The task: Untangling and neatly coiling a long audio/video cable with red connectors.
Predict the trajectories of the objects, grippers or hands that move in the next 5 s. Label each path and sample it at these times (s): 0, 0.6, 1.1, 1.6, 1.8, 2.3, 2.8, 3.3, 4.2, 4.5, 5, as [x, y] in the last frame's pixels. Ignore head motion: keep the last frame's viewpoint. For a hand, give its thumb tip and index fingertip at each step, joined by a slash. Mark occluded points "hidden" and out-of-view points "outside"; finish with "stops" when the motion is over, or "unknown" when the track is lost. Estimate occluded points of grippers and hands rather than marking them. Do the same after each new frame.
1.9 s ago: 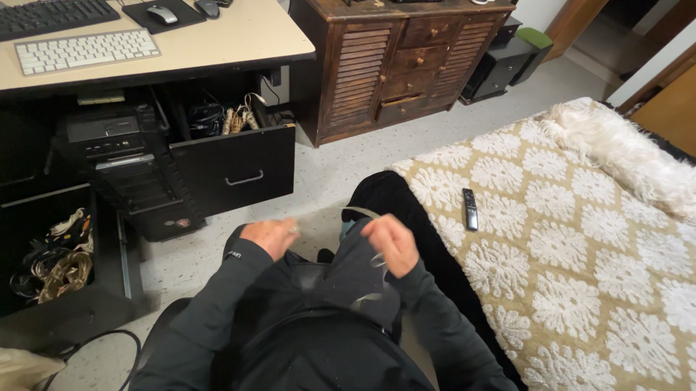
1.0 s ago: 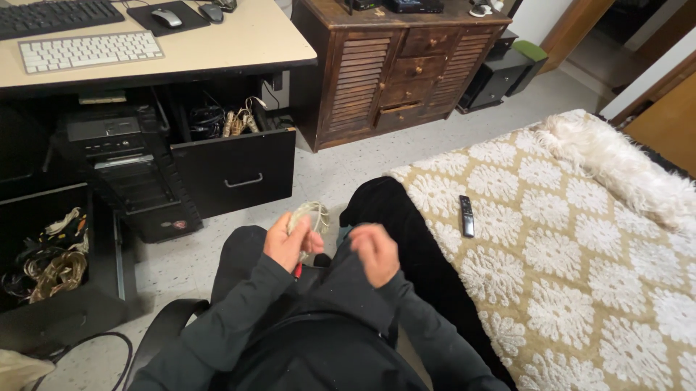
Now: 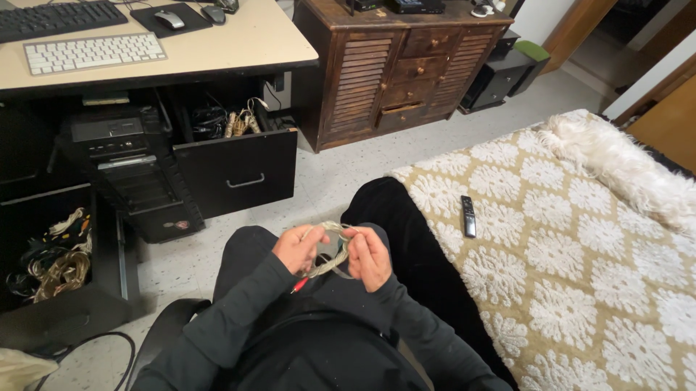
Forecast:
beige cable with red connector: [329, 250] [304, 219] [290, 210] [289, 207] [291, 211] [279, 194] [319, 233] [331, 244] [344, 279] [330, 250] [338, 242]
left hand: [320, 231]/[325, 246] [301, 212]/[287, 212] [286, 200]/[272, 204] [285, 202]/[273, 205] [288, 205]/[276, 207] [274, 195]/[257, 200] [321, 229]/[308, 228] [323, 240]/[318, 239] [342, 260]/[343, 258] [329, 238]/[332, 245] [339, 253]/[342, 243]
right hand: [359, 238]/[347, 235] [386, 242]/[379, 257] [396, 246]/[387, 256] [391, 222]/[382, 229] [395, 217]/[397, 216] [401, 217]/[408, 218] [353, 231]/[349, 219] [364, 237]/[361, 238] [338, 274]/[338, 266] [350, 248]/[348, 239] [344, 249]/[343, 241]

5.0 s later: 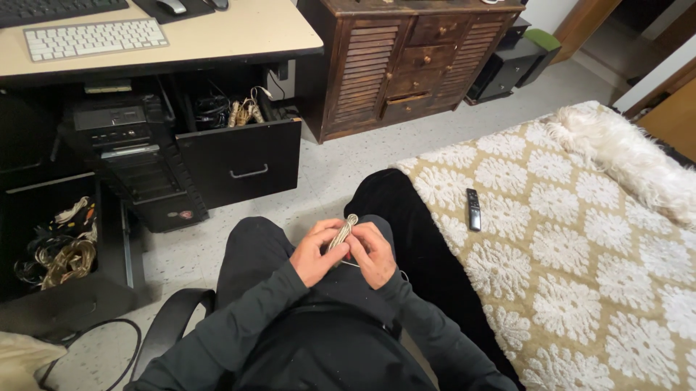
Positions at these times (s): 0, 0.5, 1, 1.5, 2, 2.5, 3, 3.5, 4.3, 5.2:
beige cable with red connector: [341, 234] [343, 232] [334, 236] [300, 202] [323, 191] [315, 182] [321, 196] [340, 236] [357, 248] [334, 219]
left hand: [342, 244]/[345, 234] [340, 242]/[341, 241] [336, 237]/[334, 244] [306, 208]/[297, 201] [324, 199]/[316, 192] [319, 185]/[312, 183] [328, 196]/[326, 192] [344, 214]/[351, 226] [350, 239]/[356, 234] [336, 217]/[340, 220]
right hand: [348, 241]/[346, 233] [354, 238]/[350, 237] [354, 239]/[347, 244] [374, 258]/[368, 269] [445, 247]/[409, 251] [602, 273]/[566, 281] [599, 218]/[581, 229] [409, 210]/[400, 199] [377, 216]/[376, 208] [338, 234]/[342, 221]

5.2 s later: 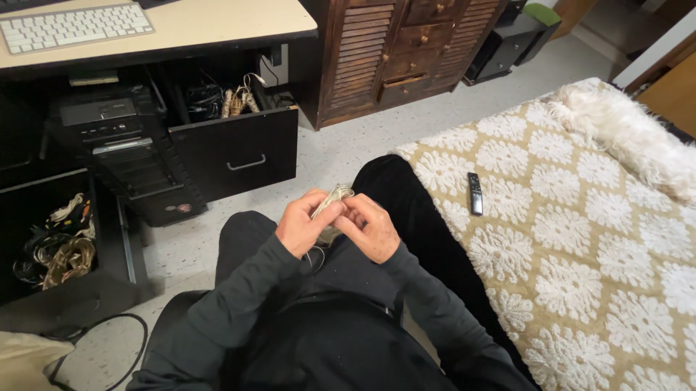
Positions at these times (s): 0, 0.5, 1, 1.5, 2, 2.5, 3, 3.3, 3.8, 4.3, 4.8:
beige cable with red connector: [332, 206] [333, 215] [342, 250] [296, 168] [288, 179] [330, 232] [327, 213] [327, 215] [337, 220] [353, 236] [331, 208]
left hand: [333, 204]/[337, 207] [331, 207]/[336, 214] [347, 235]/[352, 234] [291, 168]/[288, 169] [285, 176]/[283, 174] [327, 220]/[329, 229] [331, 210]/[326, 210] [335, 209]/[326, 213] [337, 221]/[329, 217] [348, 232]/[349, 215] [333, 205]/[335, 212]
right hand: [336, 221]/[339, 208] [346, 220]/[343, 225] [345, 230]/[340, 232] [405, 253]/[407, 252] [528, 188]/[506, 209] [387, 205]/[380, 182] [344, 241]/[343, 219] [336, 239]/[342, 225] [353, 212]/[359, 205] [358, 216]/[355, 209] [348, 217]/[349, 209]

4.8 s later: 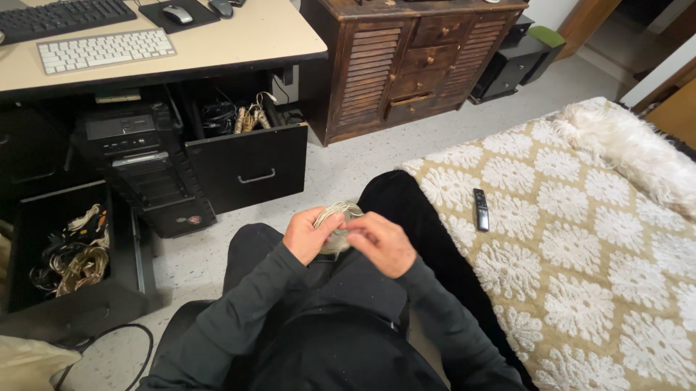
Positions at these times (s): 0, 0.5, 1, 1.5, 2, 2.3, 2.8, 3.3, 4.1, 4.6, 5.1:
beige cable with red connector: [338, 223] [339, 224] [334, 248] [339, 249] [295, 181] [271, 167] [257, 169] [282, 182] [310, 199] [313, 202] [328, 211]
left hand: [340, 220]/[342, 227] [335, 213]/[342, 227] [342, 222]/[348, 241] [348, 241]/[349, 237] [293, 182]/[289, 185] [271, 171]/[265, 173] [268, 176]/[260, 174] [291, 190]/[284, 186] [316, 211]/[308, 204] [319, 215]/[311, 209] [327, 222]/[324, 207]
right hand: [355, 232]/[355, 224] [348, 239]/[351, 236] [352, 239]/[351, 239] [348, 247]/[345, 246] [365, 300]/[355, 299] [445, 301]/[411, 295] [470, 211]/[474, 207] [498, 207]/[507, 199] [557, 224]/[578, 204] unknown

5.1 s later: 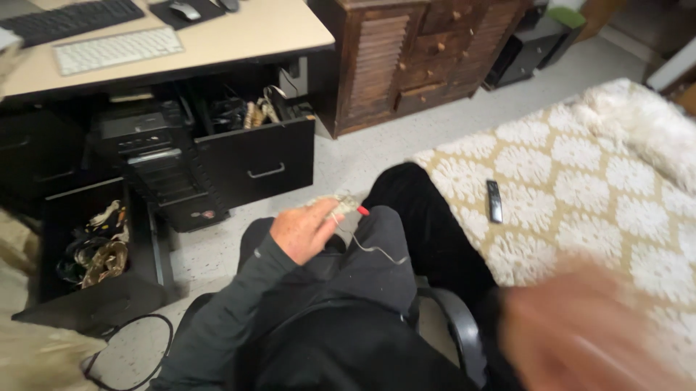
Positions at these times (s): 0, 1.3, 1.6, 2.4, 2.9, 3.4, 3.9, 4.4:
beige cable with red connector: [340, 206] [349, 243] [354, 249] [332, 206] [339, 209] [315, 198] [253, 173] [230, 162]
left hand: [339, 218]/[336, 203] [349, 251]/[344, 242] [357, 254]/[347, 227] [306, 188]/[323, 205] [321, 198]/[340, 207] [295, 181]/[294, 199] [227, 155]/[236, 176] [188, 154]/[201, 171]
right hand: [483, 244]/[511, 212] [368, 219]/[365, 217] [361, 223]/[355, 220] [344, 225]/[341, 212] [345, 235]/[346, 230] [497, 175]/[472, 190] [595, 189]/[567, 200] [526, 194]/[531, 199]

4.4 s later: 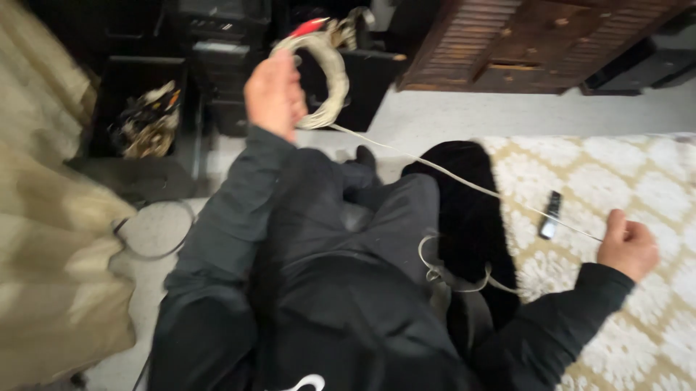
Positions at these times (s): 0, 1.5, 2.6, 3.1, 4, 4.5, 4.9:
beige cable with red connector: [313, 79] [401, 177] [406, 168] [397, 141] [380, 123] [389, 154] [401, 177]
left hand: [282, 55]/[288, 79] [400, 167]/[393, 184] [408, 156]/[402, 172] [386, 138]/[399, 150] [389, 136]/[399, 137] [398, 155]/[405, 151] [392, 180]/[389, 188]
right hand: [609, 219]/[611, 227] [468, 184]/[464, 183] [455, 180]/[456, 172] [430, 203]/[417, 204] [397, 222]/[381, 220] [457, 209]/[446, 212] [523, 191]/[511, 192]

